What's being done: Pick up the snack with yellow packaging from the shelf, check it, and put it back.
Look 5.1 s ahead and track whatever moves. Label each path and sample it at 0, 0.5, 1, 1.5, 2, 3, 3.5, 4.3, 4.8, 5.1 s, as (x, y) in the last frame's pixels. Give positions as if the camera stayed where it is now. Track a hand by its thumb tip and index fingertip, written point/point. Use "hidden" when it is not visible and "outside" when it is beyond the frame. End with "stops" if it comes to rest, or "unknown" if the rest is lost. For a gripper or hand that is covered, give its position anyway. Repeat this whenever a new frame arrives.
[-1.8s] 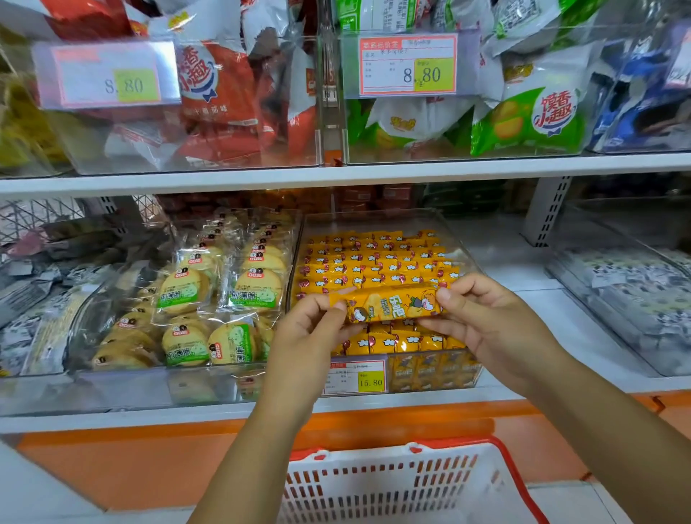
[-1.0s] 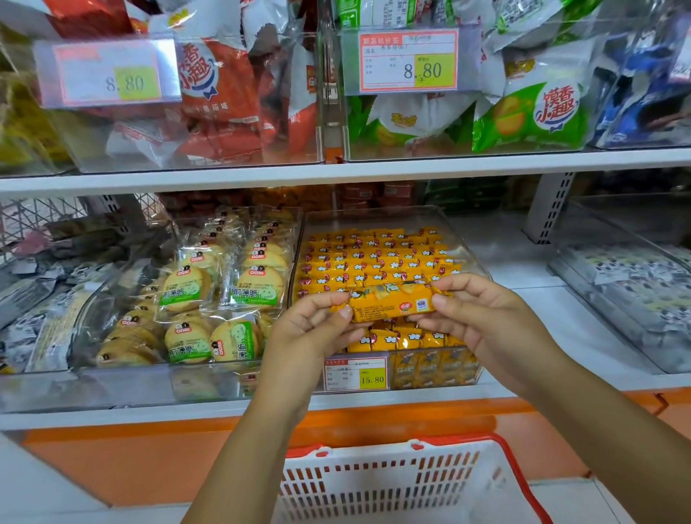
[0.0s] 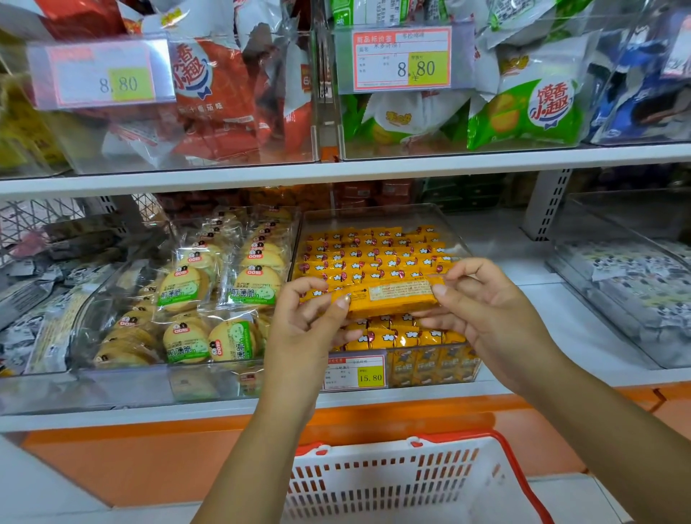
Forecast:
yellow wrapped snack bar: (391, 296) (389, 298) (392, 289) (411, 258) (373, 269) (369, 266) (375, 284) hidden hidden hidden
yellow wrapped snack bar: hidden hidden hidden hidden hidden hidden hidden (361, 278) (395, 300) (385, 319)
left hand: (342, 298)/(332, 289) (341, 306)/(345, 289) (347, 308)/(353, 299) (380, 322)/(358, 285) (375, 326)/(357, 305) (378, 323)/(368, 285) (377, 325)/(367, 289) (374, 323)/(366, 293) (353, 308)/(357, 291) (354, 330)/(348, 303)
right hand: (435, 289)/(442, 281) (433, 299)/(423, 282) (431, 297)/(428, 276) (431, 247)/(431, 232) (368, 257)/(359, 242) (365, 263)/(358, 240) (378, 281)/(374, 286) (367, 254)/(366, 261) (440, 291)/(434, 291) (418, 317)/(419, 303)

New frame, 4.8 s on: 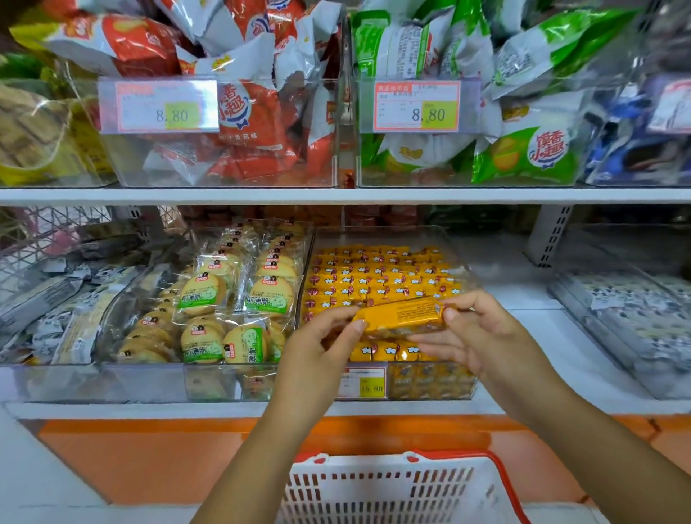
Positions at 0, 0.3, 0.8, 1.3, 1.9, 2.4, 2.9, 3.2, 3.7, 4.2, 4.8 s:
yellow wrapped snack bar: (399, 317) (389, 333) (387, 331) (389, 327) (388, 327) (385, 322) (386, 321) (387, 326) (385, 324) (394, 327) (369, 289)
left hand: (360, 321)/(365, 306) (360, 342)/(355, 317) (343, 339)/(350, 312) (338, 326)/(340, 331) (351, 340)/(348, 322) (342, 341)/(341, 314) (338, 323)/(337, 317) (344, 326)/(347, 315) (340, 332)/(343, 314) (354, 331)/(357, 343) (351, 346)/(337, 326)
right hand: (442, 310)/(436, 310) (420, 334)/(422, 321) (424, 328)/(408, 312) (429, 318)/(434, 330) (425, 331)/(422, 316) (431, 328)/(416, 305) (432, 321)/(432, 319) (430, 324)/(422, 316) (425, 331)/(417, 308) (422, 322)/(418, 312) (362, 284)/(361, 270)

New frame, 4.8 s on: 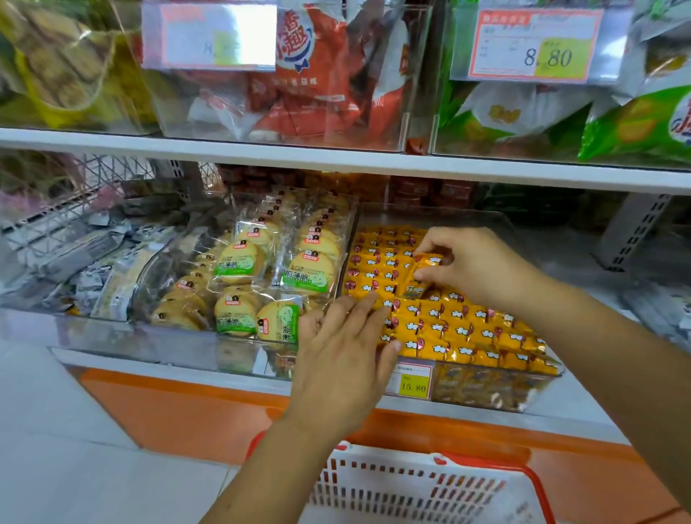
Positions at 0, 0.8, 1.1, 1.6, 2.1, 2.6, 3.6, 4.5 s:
yellow wrapped snack bar: hidden (385, 274) (389, 272) (417, 271) (437, 329) (436, 320) stops
left hand: (394, 338)/(379, 313) (393, 332)/(379, 305) (397, 331)/(377, 294) (400, 320)/(380, 287) (404, 337)/(395, 313) (385, 334)/(392, 301) (385, 326)/(381, 303) (377, 322)/(379, 321)
right hand: (412, 271)/(412, 254) (386, 253)/(387, 260) (392, 264)/(389, 257) (450, 258)/(447, 261) (485, 324)/(488, 323) (493, 325)/(470, 305) (472, 341)/(471, 315) (494, 331)/(489, 333)

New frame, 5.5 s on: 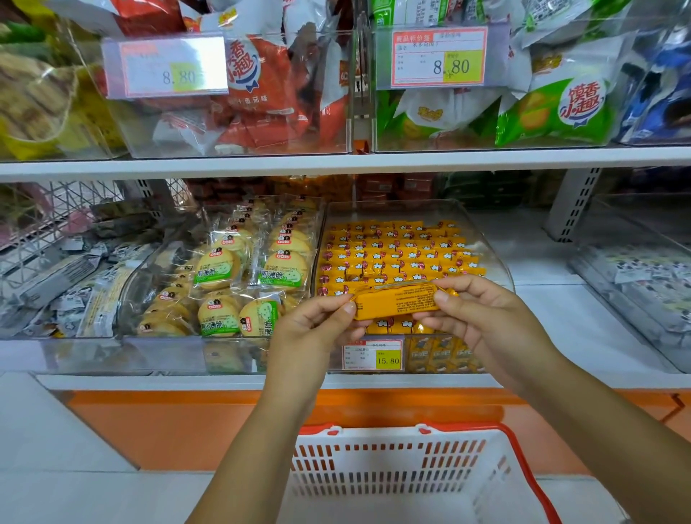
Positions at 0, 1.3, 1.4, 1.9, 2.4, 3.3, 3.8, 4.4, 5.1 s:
yellow wrapped snack bar: (396, 300) (366, 255) (360, 265) hidden hidden hidden hidden hidden hidden
yellow wrapped snack bar: hidden hidden hidden (333, 283) (364, 246) (404, 308) (403, 303) (399, 304) (398, 297)
left hand: (349, 309)/(354, 297) (390, 311)/(362, 300) (390, 312)/(362, 296) (387, 313)/(360, 299) (385, 312)/(356, 278) (353, 315)/(366, 287) (349, 306)/(368, 289) (351, 300)/(354, 292) (352, 318)/(351, 287)
right hand: (439, 299)/(428, 284) (365, 247)/(368, 237) (356, 261)/(356, 250) (330, 278)/(329, 272) (389, 222)/(390, 225) (450, 303)/(431, 291) (451, 298)/(438, 298) (446, 301)/(434, 296) (451, 309)/(432, 280)

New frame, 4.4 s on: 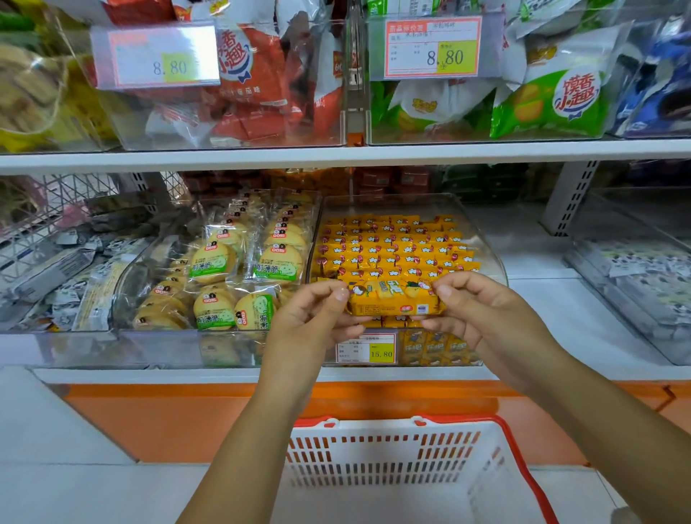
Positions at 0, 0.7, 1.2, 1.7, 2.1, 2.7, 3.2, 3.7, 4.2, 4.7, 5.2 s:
yellow wrapped snack bar: (393, 297) (392, 291) (393, 296) (391, 301) (392, 293) (347, 244) (335, 245) (330, 255) hidden hidden hidden
yellow wrapped snack bar: hidden hidden hidden hidden hidden hidden hidden hidden (327, 248) (381, 259) (398, 295)
left hand: (345, 293)/(349, 286) (347, 311)/(345, 281) (341, 292)/(336, 290) (345, 303)/(346, 282) (350, 304)/(347, 277) (318, 296)/(302, 270) (315, 294)/(303, 272) (314, 277)/(297, 256) (315, 263)/(303, 243) (351, 269)/(357, 246) (369, 308)/(358, 279)
right hand: (440, 294)/(428, 289) (445, 302)/(426, 273) (437, 295)/(433, 296) (430, 304)/(422, 288) (430, 304)/(424, 270) (361, 238)/(366, 225) (337, 228)/(339, 221) (338, 244)/(332, 245) (326, 236)/(331, 242) (424, 255)/(424, 257) (440, 296)/(434, 283)

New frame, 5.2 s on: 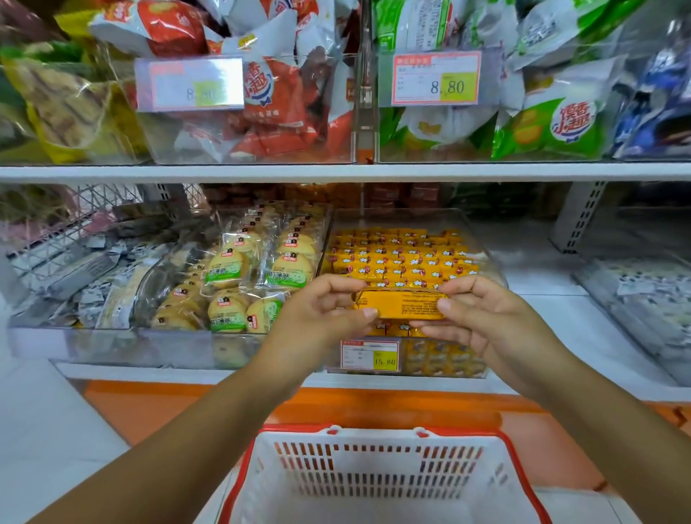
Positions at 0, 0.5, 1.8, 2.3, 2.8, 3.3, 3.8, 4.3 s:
yellow wrapped snack bar: (401, 305) (388, 303) (386, 313) (389, 312) (384, 315) (385, 316) (385, 306) (372, 247)
left hand: (373, 315)/(364, 288) (347, 320)/(356, 289) (338, 317)/(346, 307) (338, 313)/(344, 317) (338, 308)/(340, 300) (349, 321)/(347, 303) (340, 306)/(349, 315) (327, 288)/(320, 261)
right hand: (440, 306)/(436, 294) (428, 309)/(412, 287) (426, 317)/(418, 306) (429, 312)/(432, 315) (423, 310)/(426, 306) (418, 323)/(416, 303) (416, 316)/(413, 301) (388, 239)/(394, 230)

